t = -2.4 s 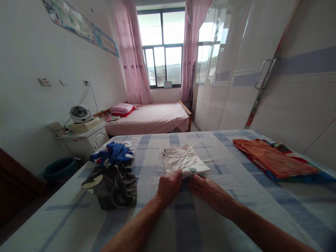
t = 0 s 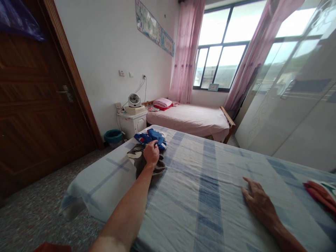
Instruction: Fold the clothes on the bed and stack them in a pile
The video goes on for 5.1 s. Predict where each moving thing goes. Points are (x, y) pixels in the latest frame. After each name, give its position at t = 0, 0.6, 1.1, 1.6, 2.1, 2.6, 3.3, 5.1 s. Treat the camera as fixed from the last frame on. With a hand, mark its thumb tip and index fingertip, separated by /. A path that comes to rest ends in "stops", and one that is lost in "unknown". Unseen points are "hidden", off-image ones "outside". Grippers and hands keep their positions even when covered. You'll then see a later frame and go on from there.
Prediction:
blue number 23 jersey: (151, 139) (219, 194) (213, 195) (212, 194) (210, 192) (213, 177) (227, 185) (221, 184)
left hand: (156, 145)/(157, 140) (214, 182)/(219, 180) (177, 158)/(172, 152) (173, 155)/(169, 152) (182, 154)/(182, 157) (187, 139)/(184, 136) (181, 182)/(186, 180) (187, 152)/(183, 147)

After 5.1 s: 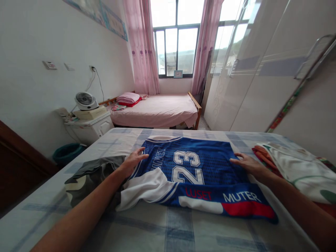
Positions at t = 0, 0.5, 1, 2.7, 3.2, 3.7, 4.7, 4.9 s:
blue number 23 jersey: (192, 175) (190, 173) (189, 152) (190, 156) (192, 158) (189, 162) (189, 162) (190, 164)
left hand: (151, 154)/(148, 148) (149, 150)/(151, 144) (147, 126)/(148, 122) (145, 158)/(145, 157) (142, 162)/(145, 155) (139, 174)/(142, 171) (147, 145)/(149, 143) (149, 137)/(148, 135)
right hand: (231, 158)/(231, 154) (232, 155)/(225, 148) (233, 132)/(231, 125) (247, 161)/(242, 155) (248, 161)/(243, 157) unknown

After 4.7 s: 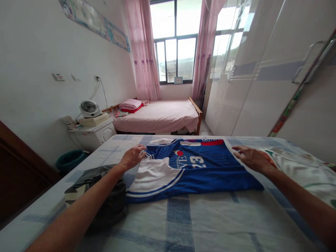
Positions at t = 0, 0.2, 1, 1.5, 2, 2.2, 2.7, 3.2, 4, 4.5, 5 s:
left hand: (146, 153)/(148, 150) (148, 144)/(147, 142) (151, 141)/(153, 140) (145, 167)/(153, 162) (153, 170)/(155, 163) (151, 162)/(151, 163) (146, 165)/(148, 164) (139, 174)/(144, 173) (142, 150)/(142, 149) (153, 167)/(154, 160) (167, 161)/(167, 158)
right hand: (234, 152)/(231, 149) (222, 140)/(220, 137) (218, 138)/(217, 138) (238, 160)/(230, 158) (213, 161)/(208, 157) (185, 161)/(184, 159) (173, 159)/(170, 158) (179, 178)/(170, 177) (166, 197)/(159, 191) (190, 177)/(185, 174) (235, 159)/(229, 159)

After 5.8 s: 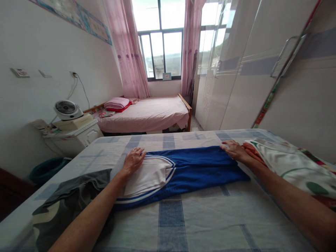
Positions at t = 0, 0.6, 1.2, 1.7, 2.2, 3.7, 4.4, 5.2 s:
left hand: (145, 153)/(145, 150) (153, 163)/(154, 154) (136, 190)/(140, 182) (187, 174)/(185, 170) (193, 176)/(200, 174) (159, 154)/(159, 152) (153, 154)/(154, 154) (161, 157)/(161, 153)
right hand: (222, 145)/(221, 146) (212, 159)/(208, 150) (235, 165)/(238, 167) (238, 167)/(239, 166) (217, 175)/(199, 167) (221, 146)/(218, 146) (219, 143)/(218, 143) (223, 149)/(219, 144)

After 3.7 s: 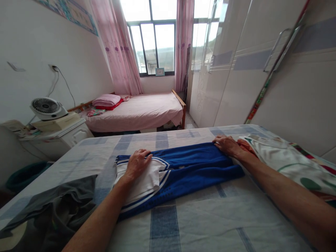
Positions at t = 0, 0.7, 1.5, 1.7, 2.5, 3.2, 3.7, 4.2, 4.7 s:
left hand: (151, 155)/(151, 153) (145, 155)/(145, 155) (153, 158)/(153, 153) (172, 167)/(174, 166) (175, 166)/(176, 168) (145, 177)/(150, 174) (154, 170)/(157, 164) (114, 181)/(112, 184) (127, 177)/(125, 179)
right hand: (216, 143)/(213, 143) (213, 140)/(213, 140) (218, 147)/(214, 142) (226, 158)/(227, 157) (237, 164)/(235, 161) (208, 160)/(207, 160) (222, 154)/(222, 151) (220, 165)/(214, 157) (219, 164)/(215, 156)

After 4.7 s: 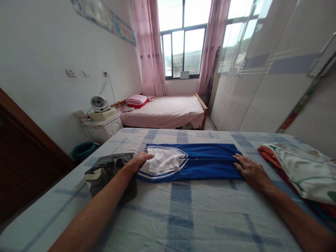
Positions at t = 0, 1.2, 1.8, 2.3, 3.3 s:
blue number 23 jersey: (189, 162) (222, 164) (225, 162) (226, 160) (241, 173)
left hand: (157, 156)/(154, 159) (205, 146)/(204, 142) (215, 167)/(212, 157) (207, 162)/(204, 153) (213, 175)/(213, 177)
right hand: (236, 165)/(233, 157) (237, 148)/(224, 155) (244, 154)/(242, 145) (213, 177)/(209, 183) (253, 148)/(257, 148)

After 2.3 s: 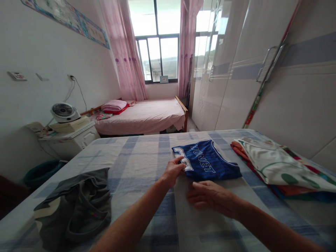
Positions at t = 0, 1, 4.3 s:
blue number 23 jersey: (205, 160) (215, 175) (273, 160)
left hand: (188, 165)/(185, 156) (192, 180)/(192, 182) (202, 216)/(199, 222)
right hand: (193, 181)/(191, 188) (222, 149)/(225, 149) (301, 184)/(295, 184)

